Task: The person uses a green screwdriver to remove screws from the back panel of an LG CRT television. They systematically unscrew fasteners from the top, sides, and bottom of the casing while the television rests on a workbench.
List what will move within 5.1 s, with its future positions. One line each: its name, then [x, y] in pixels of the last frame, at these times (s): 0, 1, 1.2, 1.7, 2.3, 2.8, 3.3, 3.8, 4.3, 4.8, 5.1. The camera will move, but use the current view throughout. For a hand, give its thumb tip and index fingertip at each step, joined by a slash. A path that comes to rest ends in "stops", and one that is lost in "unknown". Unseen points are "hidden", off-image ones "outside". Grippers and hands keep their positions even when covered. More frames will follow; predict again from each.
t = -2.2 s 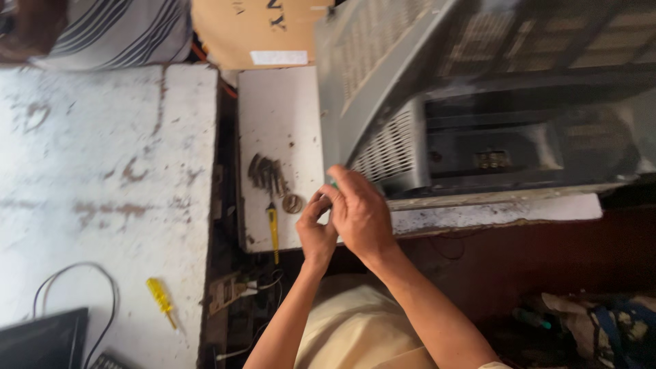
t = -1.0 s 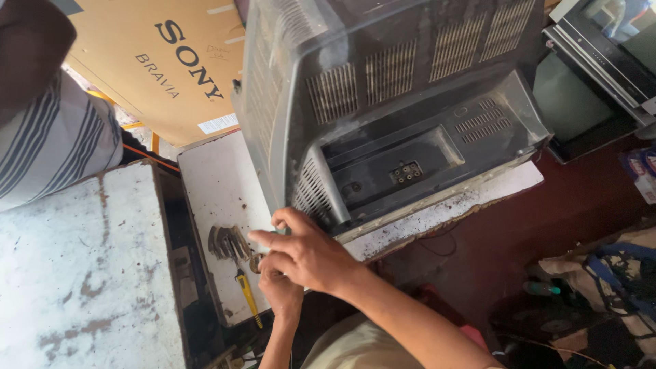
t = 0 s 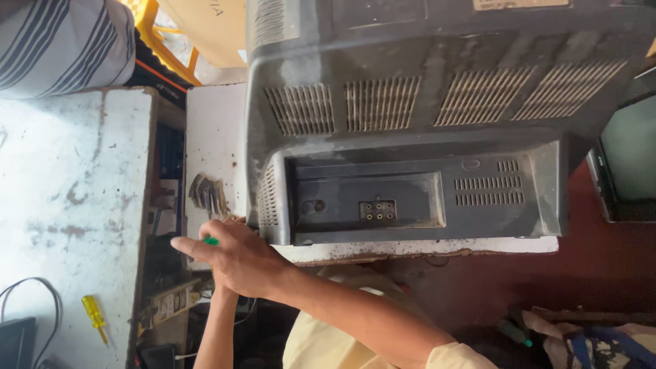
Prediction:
green-handled screwdriver: [212, 242] [427, 190] [423, 193] [409, 196] [381, 192] [393, 180] [388, 179] [381, 196] [385, 194] stops
left hand: [251, 237]/[247, 220] [339, 253]/[356, 213] [355, 231]/[389, 183] [355, 230]/[387, 188] [387, 189]/[389, 184] [392, 191]/[385, 177] [393, 192]/[394, 183] [396, 190]/[384, 176] [390, 188]/[394, 177] [392, 189]/[394, 183] [396, 192]/[387, 183]
right hand: [201, 263]/[174, 240] [447, 180]/[456, 158] [440, 180]/[448, 158] [408, 186]/[414, 159] [387, 179]/[378, 182] [385, 185]/[378, 146] [382, 178]/[372, 138] [393, 186]/[375, 174] [399, 197]/[378, 172] [394, 176]/[386, 156] [388, 183]/[375, 148]

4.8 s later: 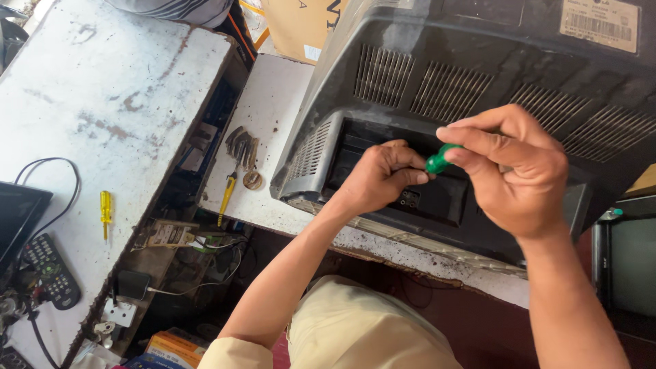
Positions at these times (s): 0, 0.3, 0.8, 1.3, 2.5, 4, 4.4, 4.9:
green-handled screwdriver: [439, 162] [440, 162] [443, 149] [440, 146] [454, 155] [551, 177] outside [654, 318]
left hand: [426, 179]/[430, 175] [428, 184]/[422, 174] [424, 176]/[432, 170] [419, 174]/[422, 162] [414, 180]/[414, 161] [419, 171]/[415, 168] [428, 246]/[431, 255] [514, 308]/[518, 313]
right hand: [447, 148]/[449, 126] [441, 151]/[444, 115] [469, 156]/[490, 85] [416, 165]/[429, 140] [427, 172]/[438, 139] [498, 169]/[522, 158] outside [641, 312]/outside

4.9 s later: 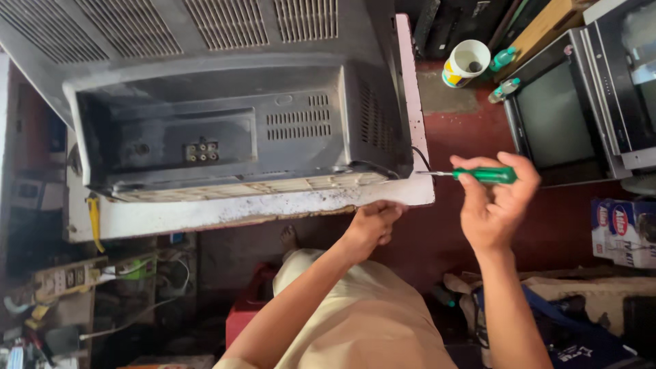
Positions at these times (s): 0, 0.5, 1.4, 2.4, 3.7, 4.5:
green-handled screwdriver: [469, 174] [454, 158] [433, 149] [429, 135] [435, 155] [455, 139]
left hand: [397, 212]/[403, 214] [404, 179]/[396, 186] [405, 178]/[401, 185] [420, 195]/[416, 188] [406, 190]/[396, 164] [405, 175]/[400, 166]
right hand: [462, 173]/[502, 154] [447, 158]/[475, 140] [437, 142]/[431, 147] [406, 140]/[420, 110] [416, 160]/[419, 148] [437, 146]/[444, 128]

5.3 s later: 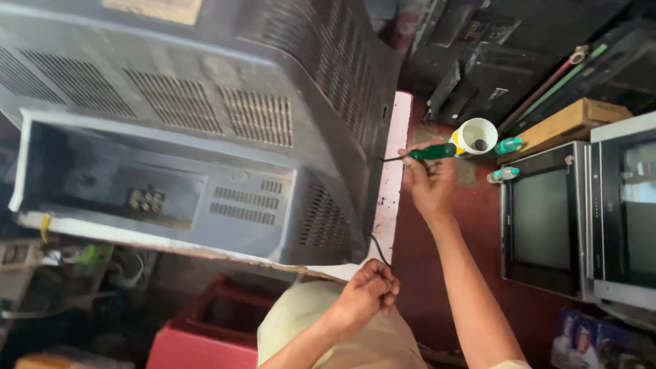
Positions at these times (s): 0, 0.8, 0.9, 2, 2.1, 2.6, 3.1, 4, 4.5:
green-handled screwdriver: [422, 154] [424, 158] [423, 157] [422, 166] [422, 164] [397, 144] [398, 140] stops
left hand: [387, 284]/[389, 277] [393, 186]/[398, 182] [395, 188]/[400, 184] [392, 175]/[397, 171] [392, 174]/[397, 170] [376, 151]/[387, 167] [383, 155]/[391, 158] [382, 158]/[394, 156] [381, 151]/[390, 168]
right hand: [409, 158]/[421, 147] [412, 161]/[420, 151] [412, 163]/[420, 153] [411, 169]/[417, 159] [411, 166]/[416, 156] [395, 156]/[391, 147] [398, 133]/[392, 149] [395, 133]/[393, 131] [389, 134]/[390, 123]

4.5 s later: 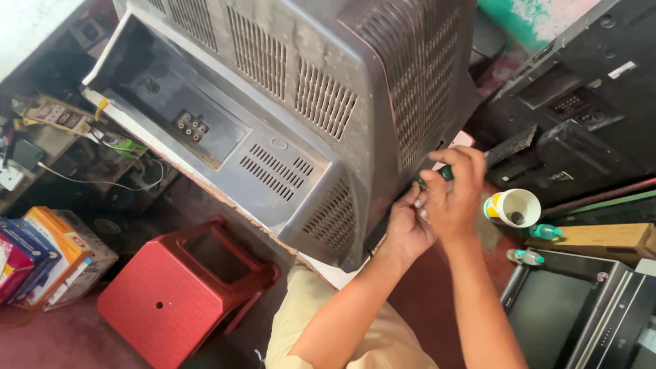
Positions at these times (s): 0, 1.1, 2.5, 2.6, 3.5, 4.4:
green-handled screwdriver: [439, 175] [455, 183] [437, 176] [437, 175] [471, 187] [435, 221]
left hand: [416, 182]/[416, 202] [416, 214]/[421, 211] [409, 195]/[422, 191] [406, 194]/[420, 189] [402, 193]/[415, 188] [399, 190]/[409, 185]
right hand: [431, 171]/[437, 161] [433, 185]/[432, 159] [438, 188]/[437, 154] [437, 183]/[432, 153] [484, 189]/[503, 172] [440, 232]/[445, 219]

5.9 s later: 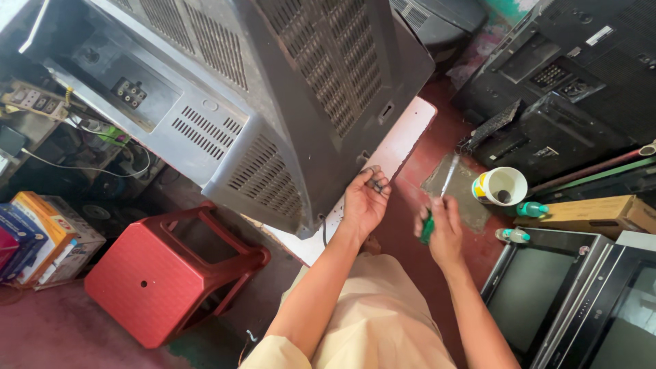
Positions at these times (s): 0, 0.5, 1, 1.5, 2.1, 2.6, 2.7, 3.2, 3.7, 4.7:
green-handled screwdriver: [437, 205] [410, 180] [409, 192] [391, 169] [404, 164] [379, 163] [378, 164] [468, 133] [449, 163] [456, 19]
small dark screws: [376, 186] hidden hidden hidden [368, 230] [364, 241] [363, 243] [369, 241] hidden hidden
left hand: [370, 171]/[375, 171] [381, 183]/[383, 185] [384, 184]/[387, 188] [375, 205]/[372, 215] [371, 220]/[367, 222] [370, 230]/[364, 231] [369, 232]/[364, 234] [376, 231]/[371, 226] [419, 150]/[423, 159] [441, 94]/[448, 91]
right hand: [433, 202]/[430, 202] [393, 183]/[392, 180] [391, 189]/[397, 184] [376, 173]/[378, 159] [392, 159]/[395, 157] [367, 163]/[369, 157] [369, 162]/[371, 158] [448, 142]/[466, 128] [452, 173]/[456, 157] [461, 28]/[462, 1]

